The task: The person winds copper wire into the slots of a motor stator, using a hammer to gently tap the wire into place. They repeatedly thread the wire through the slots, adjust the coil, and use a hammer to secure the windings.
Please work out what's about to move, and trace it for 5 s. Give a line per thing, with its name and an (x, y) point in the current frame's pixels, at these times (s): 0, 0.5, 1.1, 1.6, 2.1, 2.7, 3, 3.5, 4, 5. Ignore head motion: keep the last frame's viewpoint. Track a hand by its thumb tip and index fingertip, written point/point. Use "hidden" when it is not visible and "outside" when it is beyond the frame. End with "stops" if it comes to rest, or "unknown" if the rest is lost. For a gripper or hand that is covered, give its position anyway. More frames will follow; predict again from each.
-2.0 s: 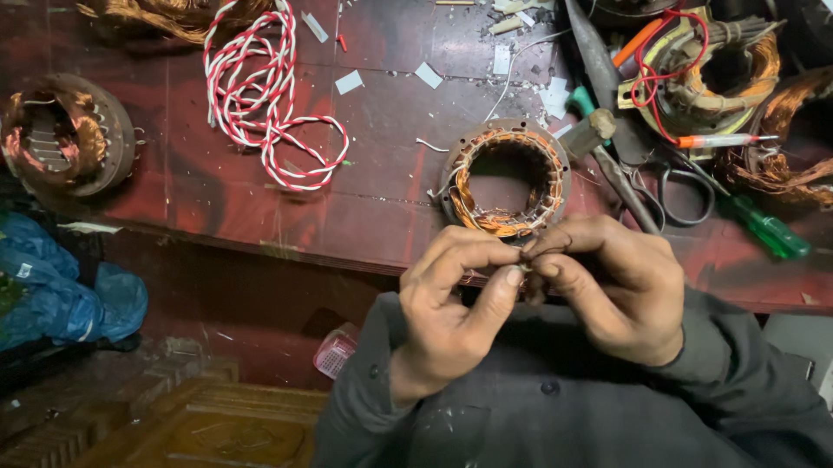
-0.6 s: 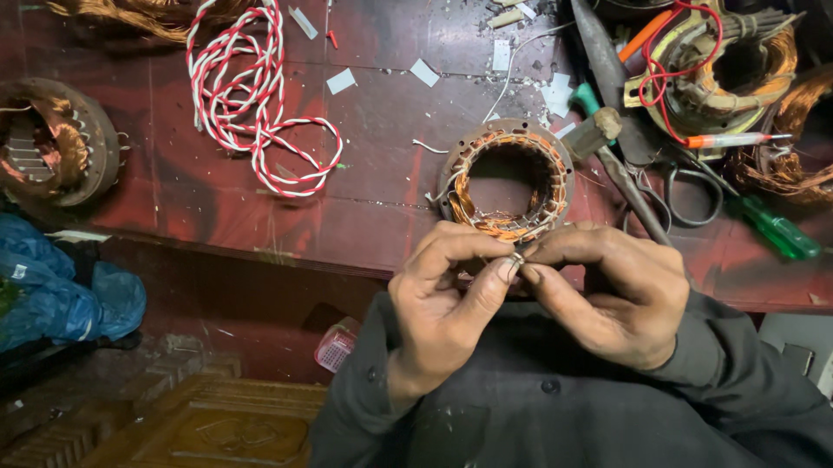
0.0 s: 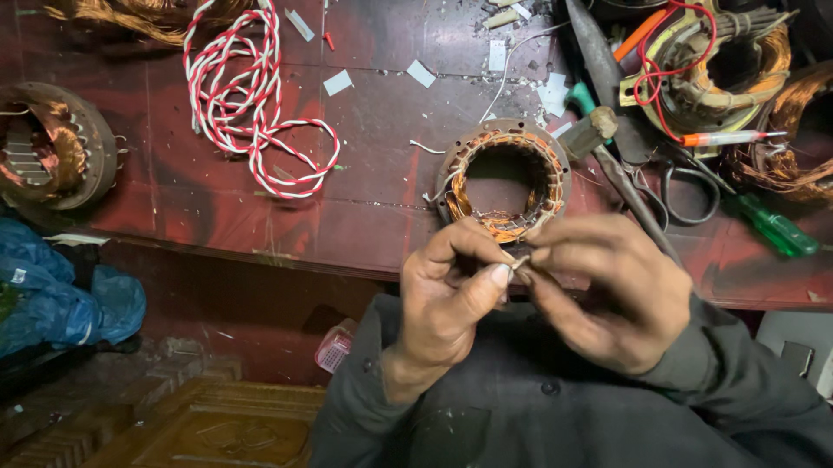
short white lacing string: (518, 263) (509, 261) (527, 281) (526, 303) (524, 303) (517, 303) (516, 297) (525, 298) (520, 260) (616, 264)
thin copper wire needle: hidden hidden (546, 348) (498, 324) (477, 327) (491, 276) (445, 288) (448, 298) (451, 308) (658, 232)
left hand: (504, 270)/(502, 259) (511, 285)/(505, 278) (534, 302)/(513, 287) (515, 306)/(504, 295) (505, 307)/(495, 294) (502, 311)/(506, 248) (487, 297)/(497, 267) (480, 347)/(499, 319) (466, 316)/(468, 297) (503, 251)/(508, 238)
right hand: (533, 272)/(546, 250) (530, 285)/(546, 266) (560, 300)/(566, 289) (551, 307)/(550, 280) (557, 296)/(560, 287) (538, 298)/(540, 293) (547, 300)/(547, 296) (549, 318)/(521, 275) (519, 300)/(524, 300) (690, 225)/(691, 221)

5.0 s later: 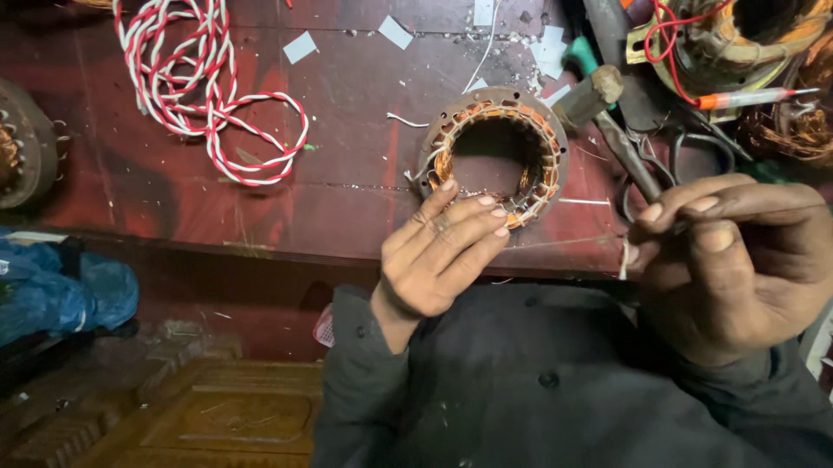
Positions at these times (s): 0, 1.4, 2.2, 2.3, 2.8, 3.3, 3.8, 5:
short white lacing string: (625, 257) (511, 240) (511, 241) (512, 241) (514, 239) (508, 241) (503, 244) (496, 261)
thin copper wire needle: (677, 221) (542, 194) hidden hidden hidden hidden hidden hidden
left hand: (496, 241)/(502, 228) (509, 255)/(509, 247) (505, 259)/(502, 250) (506, 259)/(503, 249) (506, 259)/(504, 248) (497, 256)/(496, 248) (496, 259)/(492, 253) (505, 269)/(497, 270)
right hand: (717, 216)/(717, 209) (568, 211)/(566, 186) (537, 195)/(532, 182) (535, 197)/(533, 185) (529, 207)/(525, 189) (517, 227)/(515, 203) (508, 233)/(484, 184) (513, 264)/(455, 216)

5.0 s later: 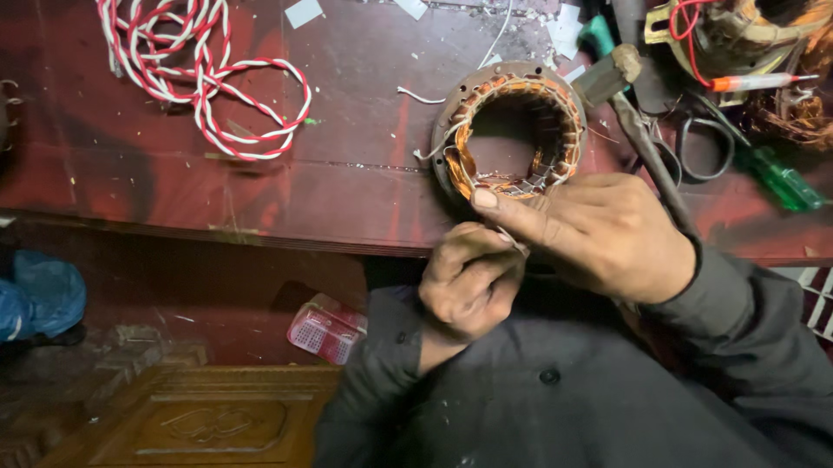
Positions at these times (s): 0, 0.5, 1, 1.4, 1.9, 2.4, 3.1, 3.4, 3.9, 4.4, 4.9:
copper-wound stator with white lacing: (509, 140) (509, 140) (508, 133) (511, 135) (509, 138) (514, 136) (518, 134) (521, 128) (528, 129) (520, 136) (520, 134)
short white lacing string: (513, 242) (510, 224) (505, 223) (501, 224) (495, 219) (513, 216) (501, 223) (512, 259) (510, 235) (508, 211) (506, 210)
left hand: (520, 250)/(517, 251) (505, 233)/(492, 229) (500, 237)/(493, 231) (508, 243)/(499, 235) (488, 258)/(469, 250) (495, 245)/(515, 238) (477, 252)/(487, 256) (509, 236)/(504, 202) (510, 189)/(510, 183) (485, 234)/(484, 232) (504, 189)/(490, 199)
right hand: (533, 244)/(484, 193) (541, 288)/(520, 258) (532, 212)/(538, 188) (533, 229)/(528, 202) (542, 223)/(519, 204) (532, 226)/(524, 200) (541, 223)/(525, 201) (540, 218)/(532, 196) (540, 226)/(528, 200) (540, 214)/(536, 188) (541, 226)/(519, 192)

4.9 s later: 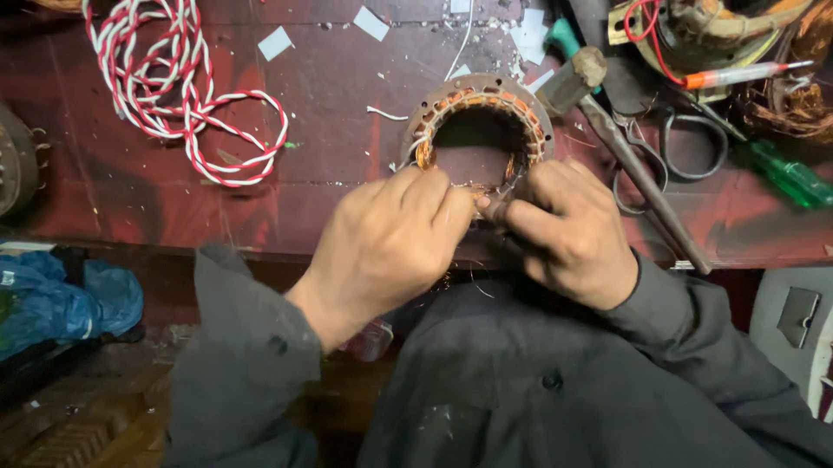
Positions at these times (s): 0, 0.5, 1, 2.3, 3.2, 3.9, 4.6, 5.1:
copper-wound stator with white lacing: (478, 148) (482, 155) (481, 152) (464, 157) (481, 168) (487, 175) stops
soft-faced hammer: (608, 130) (608, 130) (621, 131) (669, 223) (648, 147) (580, 217) (579, 239) (592, 248)
short white lacing string: (468, 225) (465, 224) (454, 239) (444, 260) (448, 269) (444, 273) (442, 270) (439, 269)
left hand: (461, 205)/(444, 216) (456, 232)/(447, 209) (483, 230)/(464, 219) (493, 230)/(437, 196) (506, 249)/(421, 179) (507, 260)/(422, 187) (505, 253)/(427, 181) (504, 253)/(426, 181)
right hand: (517, 236)/(487, 204) (520, 229)/(494, 204) (614, 162)/(627, 114) (652, 242)/(656, 190) (661, 192)/(632, 135) (611, 238)/(560, 177) (634, 267)/(576, 216) (657, 276)/(592, 220)

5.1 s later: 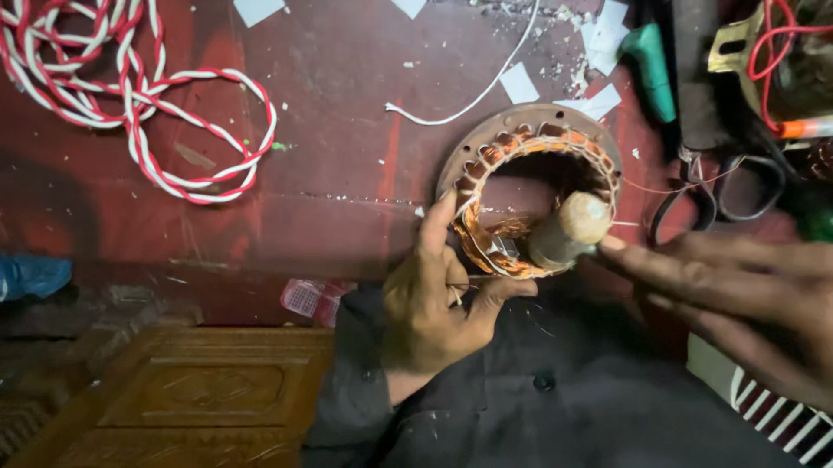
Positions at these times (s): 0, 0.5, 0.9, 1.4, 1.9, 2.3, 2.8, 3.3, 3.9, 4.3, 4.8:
copper-wound stator with white lacing: (528, 191) (531, 185) (538, 193) (535, 181) (535, 181) (543, 178) (523, 165) (527, 153) (538, 168) (551, 174) (525, 169)
soft-faced hammer: (618, 260) (625, 253) (716, 171) (689, 138) stops
short white lacing string: (457, 298) (458, 288) (486, 282) (514, 311) (525, 286) (538, 286) (666, 316) (611, 349) (557, 319) (588, 301) (600, 318)
left hand: (533, 280)/(447, 188) (531, 279)/(444, 192) (525, 307)/(444, 209) (550, 376)/(526, 357) (533, 393)/(549, 377) (514, 256)/(544, 220) (556, 244)/(569, 215) (559, 238)/(580, 188) (573, 274)/(609, 231) (556, 274)/(597, 257) (545, 256)/(569, 241)
right hand: (690, 304)/(631, 238) (686, 313)/(638, 246) (706, 211)/(722, 160) (673, 204)/(681, 148) (534, 288)/(509, 263) (548, 325)/(534, 297) (728, 344)/(639, 350) (648, 365)/(599, 353) (547, 339)/(564, 323) (591, 347)/(609, 331) (641, 372)/(643, 362)

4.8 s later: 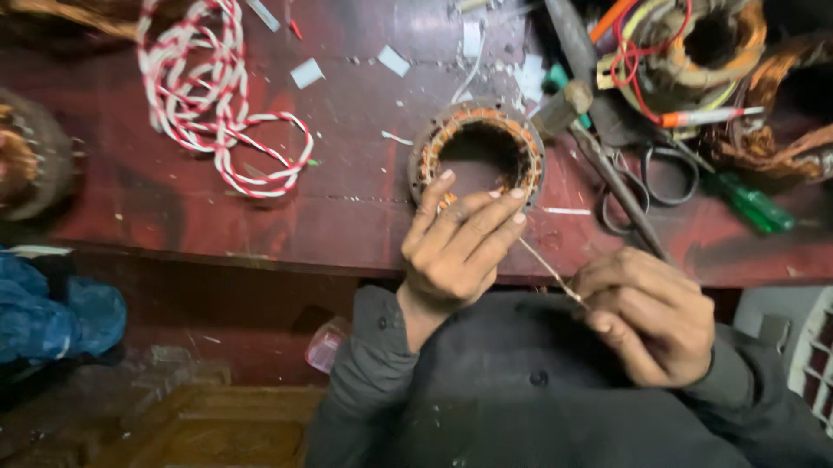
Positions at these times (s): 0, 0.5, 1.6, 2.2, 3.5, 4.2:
short white lacing string: (551, 270) (535, 265) (509, 220) (496, 251) (523, 241) (523, 232)
long white string: (474, 65) (474, 65) (474, 65) (474, 65) (773, 144) (578, 212)
left hand: (502, 226)/(516, 210) (503, 219)/(511, 206) (495, 249)/(484, 240) (511, 269)/(486, 255) (523, 287)/(532, 276) (530, 287)/(541, 278)
right hand: (588, 309)/(593, 307) (695, 381)/(660, 371) (568, 206)/(562, 174) (611, 153)/(589, 119) (683, 299)/(699, 266) (598, 354)/(603, 326)

